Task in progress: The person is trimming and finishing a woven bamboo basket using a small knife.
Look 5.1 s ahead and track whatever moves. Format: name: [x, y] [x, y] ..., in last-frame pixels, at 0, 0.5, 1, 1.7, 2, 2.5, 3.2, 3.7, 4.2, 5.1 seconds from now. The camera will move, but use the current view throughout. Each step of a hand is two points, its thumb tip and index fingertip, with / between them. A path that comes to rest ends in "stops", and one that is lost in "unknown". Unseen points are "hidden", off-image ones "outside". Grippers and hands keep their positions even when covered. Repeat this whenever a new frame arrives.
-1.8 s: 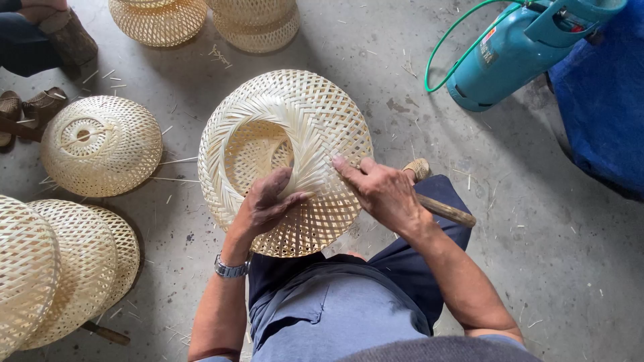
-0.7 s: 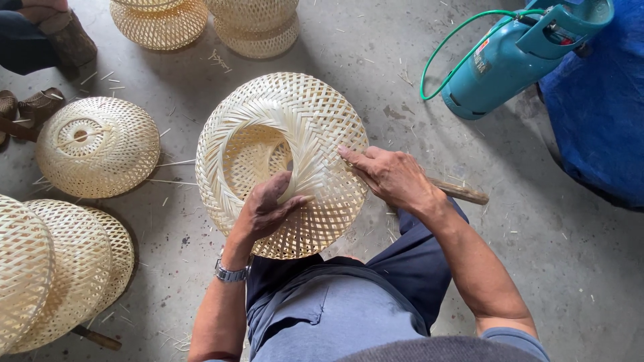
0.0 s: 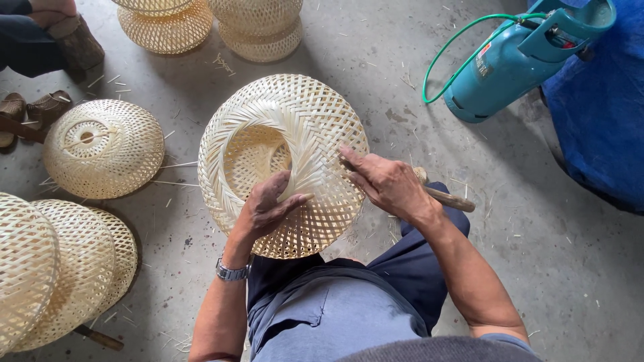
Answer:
large round woven bamboo basket: [284, 164] [284, 165] [281, 164] [279, 162] [275, 161] [276, 159] [274, 160] [271, 160] [274, 161] [268, 158]
knife with wooden handle: [427, 191] [426, 189] [405, 202] [409, 213] [407, 211] [404, 200] [412, 201] [411, 203] [409, 198] [400, 206]
left hand: [307, 199]/[300, 183] [307, 201]/[298, 189] [301, 197]/[300, 173] [298, 193]/[297, 168] [302, 191]/[293, 178] [307, 188]/[299, 170] [297, 188]/[295, 169] [299, 185]/[292, 168] [304, 191]/[296, 174] [301, 188]/[300, 168]
right hand: [351, 176]/[341, 147] [350, 179]/[340, 145] [330, 187]/[312, 169] [333, 182]/[335, 142] [328, 175]/[322, 151] [336, 167]/[330, 142] [328, 177]/[324, 143] [332, 173]/[324, 147] [336, 167]/[333, 141] [315, 188]/[309, 156]

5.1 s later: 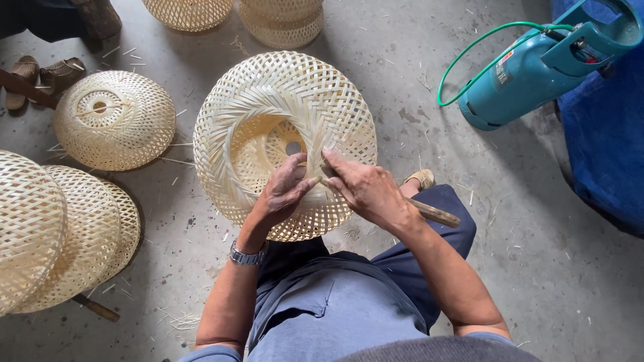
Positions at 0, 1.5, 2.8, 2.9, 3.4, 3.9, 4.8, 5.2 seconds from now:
large round woven bamboo basket: [285, 146] [284, 145] [291, 148] [291, 147] [296, 150] [312, 162] stops
knife with wooden handle: [414, 205] [399, 201] [401, 195] [403, 196] [439, 172] [450, 199] [453, 208] [431, 201]
left hand: [315, 179]/[315, 159] [313, 186]/[313, 154] [286, 176]/[307, 161] [287, 169]/[306, 160] [327, 195]/[326, 173] [330, 201]/[327, 181] [328, 203]/[323, 189] [328, 205]/[324, 189]
right hand: [330, 180]/[327, 148] [325, 178]/[314, 154] [334, 190]/[310, 172] [335, 191]/[310, 172] [356, 141]/[345, 115] [359, 184]/[352, 144] [374, 179]/[366, 160] [349, 199]/[340, 167]

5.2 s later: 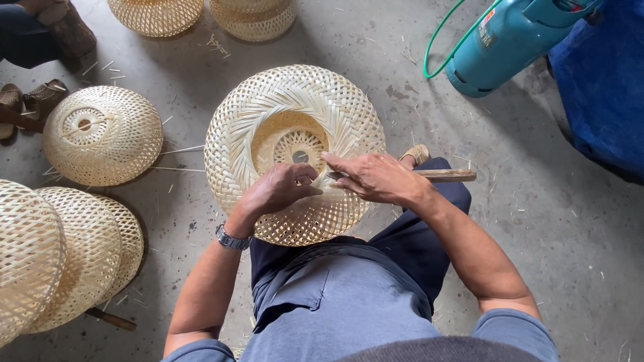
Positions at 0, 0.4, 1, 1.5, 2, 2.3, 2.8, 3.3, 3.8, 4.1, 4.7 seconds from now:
large round woven bamboo basket: [295, 155] [293, 155] [293, 153] [295, 154] [295, 154] [295, 153] [294, 152] [296, 152] [301, 130] [299, 128] [284, 137]
knife with wooden handle: [420, 175] [432, 172] hidden hidden hidden hidden hidden hidden [391, 172] [400, 155] [430, 181]
left hand: [317, 193]/[313, 178] [316, 195]/[313, 181] [313, 169]/[311, 172] [324, 185]/[311, 182] [310, 169]/[309, 174] [302, 161]/[302, 168] [293, 140]/[290, 152] [277, 149]/[281, 142] [323, 159]/[320, 142] [326, 166]/[317, 137] [321, 164]/[314, 149]
right hand: [336, 184]/[324, 153] [349, 139]/[342, 121] [351, 158]/[380, 118] [349, 158]/[381, 118] [346, 157]/[379, 117] [347, 157]/[380, 118] [346, 158]/[379, 119] [346, 165]/[382, 125] [362, 169]/[388, 129] [403, 155]/[410, 118] [344, 170]/[339, 129]

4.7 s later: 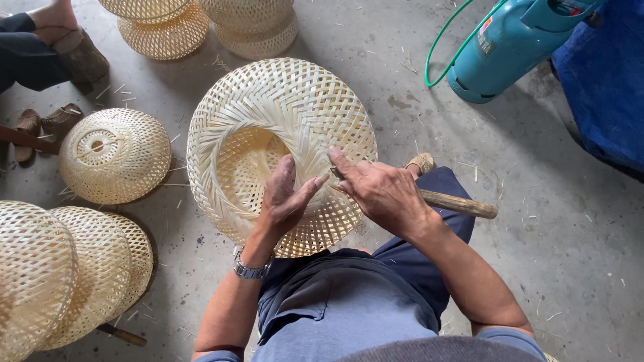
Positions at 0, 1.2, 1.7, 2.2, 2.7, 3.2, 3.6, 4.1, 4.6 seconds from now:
large round woven bamboo basket: [282, 157] [283, 162] [282, 159] [291, 169] [292, 170] [286, 165] [273, 163] [271, 162] [266, 162]
knife with wooden handle: [425, 196] [410, 237] [426, 193] [420, 202] [428, 205] [415, 231] [405, 247] [398, 246] [352, 206]
left hand: [319, 181]/[311, 167] [295, 170]/[299, 153] [315, 188]/[313, 161] [314, 192]/[317, 168] [318, 195]/[321, 174] [324, 193]/[322, 169] [321, 191]/[316, 182] [321, 191]/[315, 179] [309, 185]/[304, 169]
right hand: [340, 187]/[333, 148] [401, 180]/[384, 176] [347, 192]/[329, 163] [345, 200]/[324, 177] [350, 201]/[332, 182] [352, 210]/[333, 180] [338, 203]/[330, 178] [336, 214]/[325, 182] [340, 206]/[340, 175]

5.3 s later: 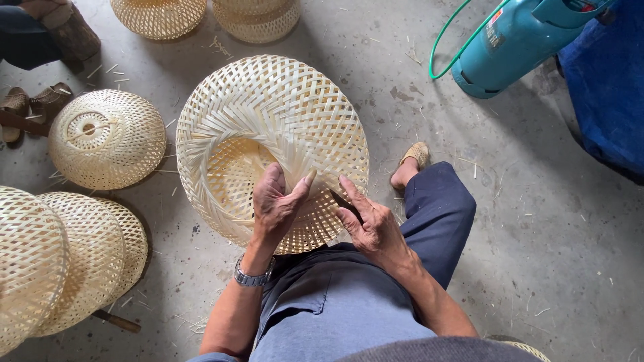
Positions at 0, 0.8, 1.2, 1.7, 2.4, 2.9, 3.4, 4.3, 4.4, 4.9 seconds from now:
large round woven bamboo basket: [272, 154] [269, 152] [278, 142] [269, 141] [263, 144] [273, 149] [284, 150] [287, 153] stops
knife with wooden handle: [351, 209] [408, 228] [370, 192] [365, 182] [408, 149] [400, 206] [413, 196] [431, 197] [431, 197] [440, 190]
left hand: [309, 178]/[302, 164] [293, 168]/[296, 169] [298, 173]/[290, 151] [312, 175]/[298, 160] [310, 180]/[294, 164] [314, 181]/[302, 171] [324, 193]/[322, 178] [332, 197]/[325, 190] stops
right hand: [339, 212]/[344, 176] [342, 212]/[322, 184] [354, 195]/[355, 162] [353, 182]/[364, 140] [402, 149]/[414, 120] [345, 191]/[348, 148] [330, 188]/[316, 150] [345, 180]/[340, 132] [341, 179]/[335, 133] [363, 140]/[357, 113]

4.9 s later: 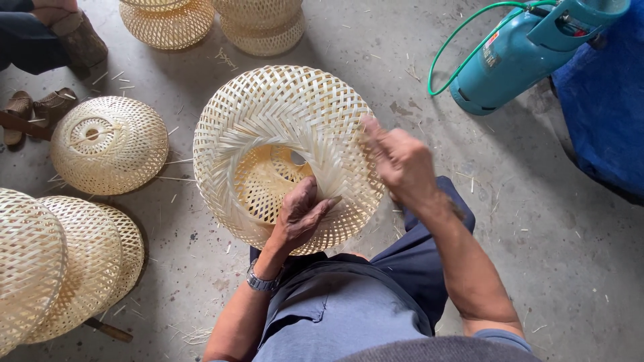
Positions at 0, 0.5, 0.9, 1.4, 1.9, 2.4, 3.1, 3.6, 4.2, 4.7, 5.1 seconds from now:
large round woven bamboo basket: [289, 160] [291, 158] [290, 159] [292, 159] [313, 91] [301, 135] [284, 135] [299, 132] [298, 136] [288, 134] [269, 116]
knife with wooden handle: [439, 196] [429, 196] [435, 189] [410, 228] [412, 240] [452, 211] [437, 201] [431, 202] [394, 240] [386, 212] [375, 173]
left hand: [332, 201]/[323, 195] [335, 200]/[333, 181] [334, 204]/[331, 185] [312, 192]/[317, 175] [330, 149]/[318, 128] [331, 161]/[321, 137] [328, 171]/[315, 149] [321, 170]/[312, 141] [296, 162]/[290, 137] [304, 168]/[296, 143] [314, 173]/[303, 152]
right hand: [365, 146]/[359, 120] [346, 197]/[330, 160] [364, 146]/[353, 130] [391, 166]/[379, 152] [409, 179]/[400, 164] [384, 169]/[388, 138] [355, 169]/[351, 135] [362, 161]/[356, 133] [408, 192]/[390, 198] [397, 176]/[389, 160] [351, 174]/[358, 128]

